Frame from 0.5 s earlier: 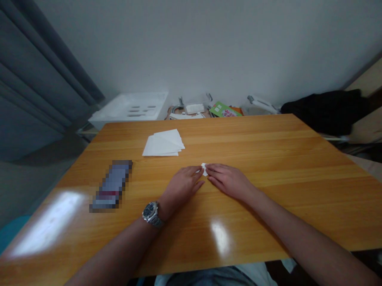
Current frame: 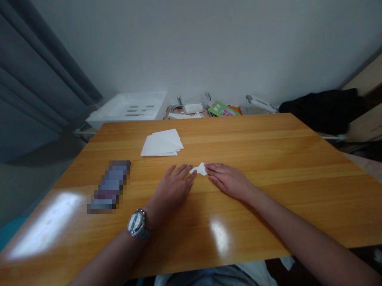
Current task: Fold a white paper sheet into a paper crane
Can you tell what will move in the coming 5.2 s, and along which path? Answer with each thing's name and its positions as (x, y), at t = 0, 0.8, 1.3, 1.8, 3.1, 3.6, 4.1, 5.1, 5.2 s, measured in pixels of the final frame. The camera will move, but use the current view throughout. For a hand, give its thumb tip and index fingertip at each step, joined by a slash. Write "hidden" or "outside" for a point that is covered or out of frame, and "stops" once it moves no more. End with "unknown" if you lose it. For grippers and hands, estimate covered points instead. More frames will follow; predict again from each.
left hand: (192, 182)/(198, 173) (200, 182)/(205, 172) (204, 182)/(204, 175) (202, 180)/(204, 176) (201, 183)/(205, 172) (201, 184)/(204, 168) (201, 182)/(204, 172) (201, 181)/(202, 170) (200, 180)/(202, 170)
right hand: (211, 178)/(204, 169) (217, 178)/(209, 170) (213, 178)/(207, 178) (212, 175)/(207, 177) (212, 169)/(209, 169) (212, 173)/(208, 172) (212, 172)/(210, 174) (211, 179)/(207, 170) (210, 179)/(204, 167)

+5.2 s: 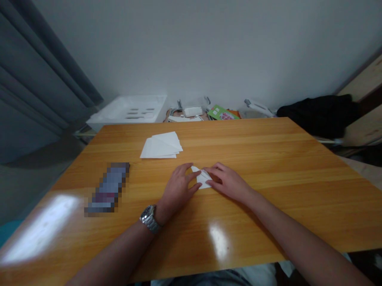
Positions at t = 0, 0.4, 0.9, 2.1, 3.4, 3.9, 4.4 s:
left hand: (199, 183)/(200, 172) (195, 181)/(200, 170) (194, 179)/(200, 171) (201, 186)/(204, 183) (197, 180)/(200, 178) (198, 175)/(196, 178) (196, 173)/(197, 174)
right hand: (209, 181)/(203, 170) (211, 179)/(203, 172) (209, 183)/(206, 182) (208, 184)/(206, 184) (207, 179)/(203, 179) (207, 174)/(207, 177) (206, 173)/(206, 173)

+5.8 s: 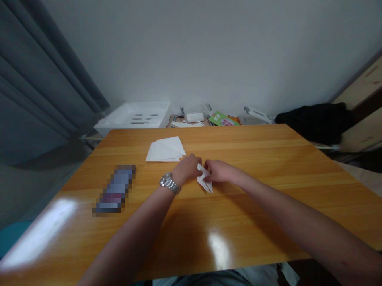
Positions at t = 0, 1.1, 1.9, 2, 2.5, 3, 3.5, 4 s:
left hand: (199, 171)/(200, 167) (202, 172)/(201, 174) (201, 177)/(203, 177) (201, 177)/(203, 177) (203, 179)/(204, 176) (202, 181)/(204, 176) (202, 179)/(206, 174) (202, 176)/(205, 174)
right hand: (206, 180)/(206, 172) (205, 172)/(204, 173) (209, 178)/(207, 178) (208, 178)/(206, 178) (212, 179)/(207, 176) (214, 179)/(206, 175) (214, 177)/(208, 175) (212, 179)/(208, 175)

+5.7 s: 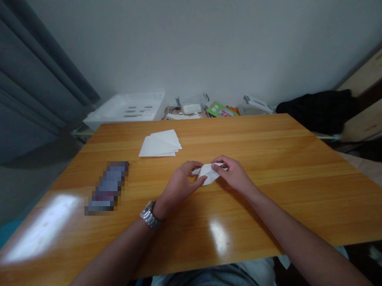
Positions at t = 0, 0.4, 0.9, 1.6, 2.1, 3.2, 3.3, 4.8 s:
white folded origami paper: (209, 173) (204, 176) (205, 177) (205, 178) (204, 180) (204, 176) (204, 177) (206, 174)
left hand: (204, 177)/(202, 167) (200, 172)/(201, 173) (201, 174)/(200, 174) (202, 172)/(200, 174) (200, 174)/(200, 175) (200, 172)/(202, 172) (201, 173)/(203, 173) (203, 171)/(205, 167)
right hand: (212, 166)/(212, 166) (207, 178)/(203, 172) (206, 171)/(205, 175) (206, 172)/(207, 175) (208, 174)/(205, 176) (208, 173)/(205, 173) (210, 172)/(205, 172) (210, 170)/(208, 170)

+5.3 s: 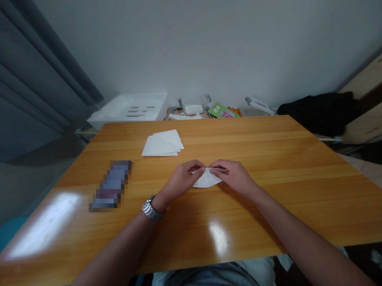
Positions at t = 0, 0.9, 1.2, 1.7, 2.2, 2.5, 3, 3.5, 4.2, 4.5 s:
white folded origami paper: (207, 178) (208, 177) (210, 179) (208, 178) (206, 178) (206, 184) (205, 184) (208, 170) (208, 179) (206, 179)
left hand: (205, 169)/(206, 170) (205, 170)/(203, 173) (207, 173)/(205, 173) (206, 170)/(204, 171) (203, 170)/(201, 172) (206, 175)/(205, 176) (206, 174)/(205, 176) (202, 173)/(202, 161) stops
right hand: (212, 171)/(209, 172) (215, 168)/(213, 167) (215, 168)/(213, 168) (215, 168)/(212, 167) (214, 169)/(211, 171) (209, 175)/(209, 177) (211, 175)/(209, 176) (217, 166)/(216, 170) (209, 174)/(208, 176) (208, 176)/(204, 178)

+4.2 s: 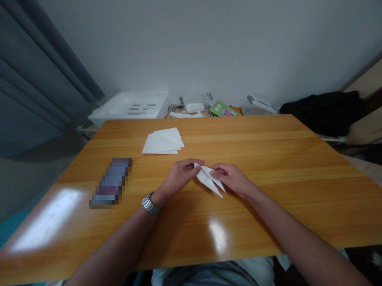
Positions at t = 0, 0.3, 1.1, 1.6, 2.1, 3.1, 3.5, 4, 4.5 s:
left hand: (202, 168)/(204, 165) (201, 163)/(203, 162) (203, 163)/(204, 163) (202, 163)/(201, 164) (199, 162)/(198, 164) (205, 174)/(204, 176) (201, 172)/(203, 166) (198, 166)/(201, 165) (202, 174)/(202, 175)
right hand: (209, 172)/(208, 175) (208, 175)/(204, 177) (206, 176)/(204, 177) (207, 176)/(205, 178) (207, 174)/(205, 178) (211, 176)/(211, 182) (212, 175)/(212, 180) stops

